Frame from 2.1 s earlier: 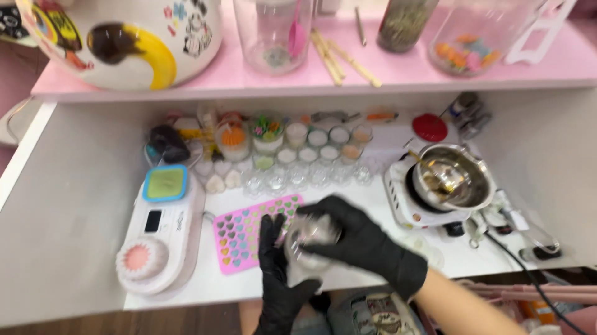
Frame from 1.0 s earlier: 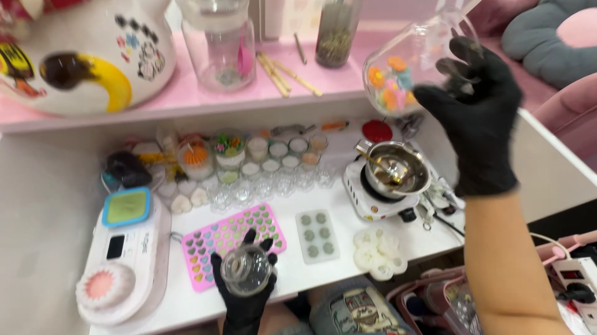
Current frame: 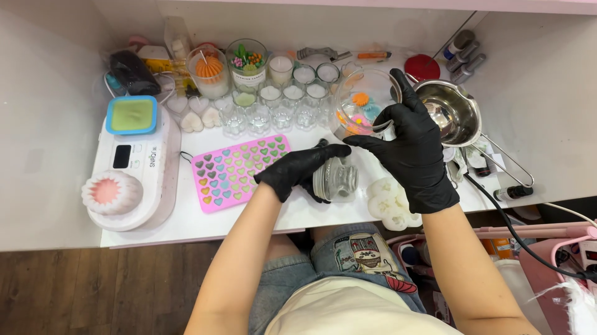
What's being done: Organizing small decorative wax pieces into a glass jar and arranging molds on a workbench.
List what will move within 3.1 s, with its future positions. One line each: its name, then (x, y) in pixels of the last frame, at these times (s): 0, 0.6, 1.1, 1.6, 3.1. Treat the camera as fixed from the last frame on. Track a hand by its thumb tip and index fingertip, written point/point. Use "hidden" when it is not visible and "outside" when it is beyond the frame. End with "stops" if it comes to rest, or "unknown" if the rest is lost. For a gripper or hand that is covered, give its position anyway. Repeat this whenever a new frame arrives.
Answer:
glass jar lid: (334, 180) (314, 213) (308, 194) (300, 127) (358, 114)
glass jar with colorful wax pieces: (364, 105) (348, 131) (348, 134) (352, 130) (354, 128)
left hand: (341, 152)/(347, 150) (318, 191)/(328, 187) (281, 185)/(308, 181) (295, 170)/(298, 158) (375, 138)/(353, 87)
right hand: (352, 139)/(381, 124) (341, 154)/(364, 140) (340, 160)/(362, 145) (329, 166)/(337, 127) (399, 168)/(397, 149)

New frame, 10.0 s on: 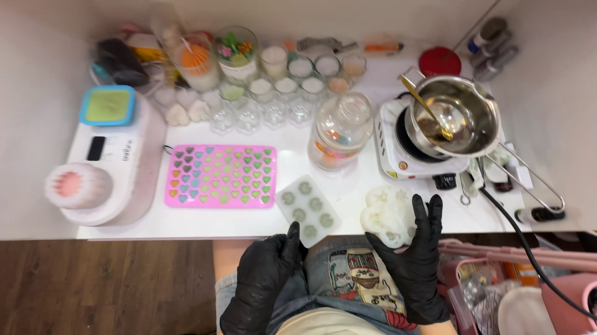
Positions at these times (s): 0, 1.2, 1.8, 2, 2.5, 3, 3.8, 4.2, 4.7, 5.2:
white flower-shaped silicone mold: (391, 215) (362, 198) (373, 204) (371, 202) (367, 197) (369, 196) (369, 195) (362, 201) (366, 201) (372, 194)
blue square mold with green wax: (107, 105) (107, 105) (107, 105) (107, 105) (107, 105) (107, 105) (163, 106) (241, 140) (312, 207) (312, 207)
left hand: (298, 229)/(297, 254) (301, 249)/(303, 245) (254, 225)/(256, 224) (246, 227)/(243, 232) (240, 217)/(233, 222) (132, 315)/(96, 313) (186, 117)/(125, 77) (253, 158)/(216, 103) (307, 226)/(274, 166) (115, 207)/(28, 206)
right hand: (371, 239)/(416, 201) (345, 215)/(387, 187) (358, 223)/(407, 184) (355, 221)/(396, 186) (353, 214)/(388, 182) (358, 214)/(388, 187) (357, 215)/(389, 178) (351, 223)/(384, 183) (355, 222)/(384, 185) (364, 214)/(398, 178)

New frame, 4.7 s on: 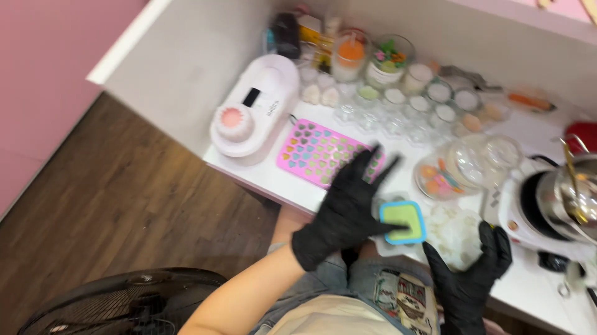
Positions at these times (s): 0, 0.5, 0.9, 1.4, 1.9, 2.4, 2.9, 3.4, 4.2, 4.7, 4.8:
white flower-shaped silicone mold: (455, 234) (461, 231) (469, 244) (469, 223) (316, 96) (262, 76) (273, 68) stops
blue square mold with green wax: (402, 222) (402, 222) (402, 222) (402, 222) (402, 222) (402, 222) (402, 222) (402, 222) (431, 235) (452, 245) (454, 247)
round ribbed mold with pink wax: (233, 121) (233, 121) (233, 121) (233, 121) (233, 121) (233, 121) (240, 121) (275, 142) (400, 189) (394, 213) (394, 212)
left hand: (396, 230)/(395, 162) (242, 135)/(193, 103) (246, 138)/(221, 113) (394, 232)/(401, 207) (312, 129)/(327, 112) (273, 160)/(261, 131) (264, 134)/(218, 99) (298, 157)/(261, 116) (398, 211)/(402, 164) (393, 235)/(396, 188) (394, 234)/(396, 187)
right hand: (427, 248)/(484, 228) (440, 245)/(499, 228) (468, 260)/(526, 250) (476, 253)/(518, 216) (320, 129)/(325, 72) (263, 97)/(266, 56) (397, 74)/(376, 63) (436, 245)/(462, 215) (403, 262)/(462, 231) (424, 262)/(494, 234) (425, 263)/(493, 234)

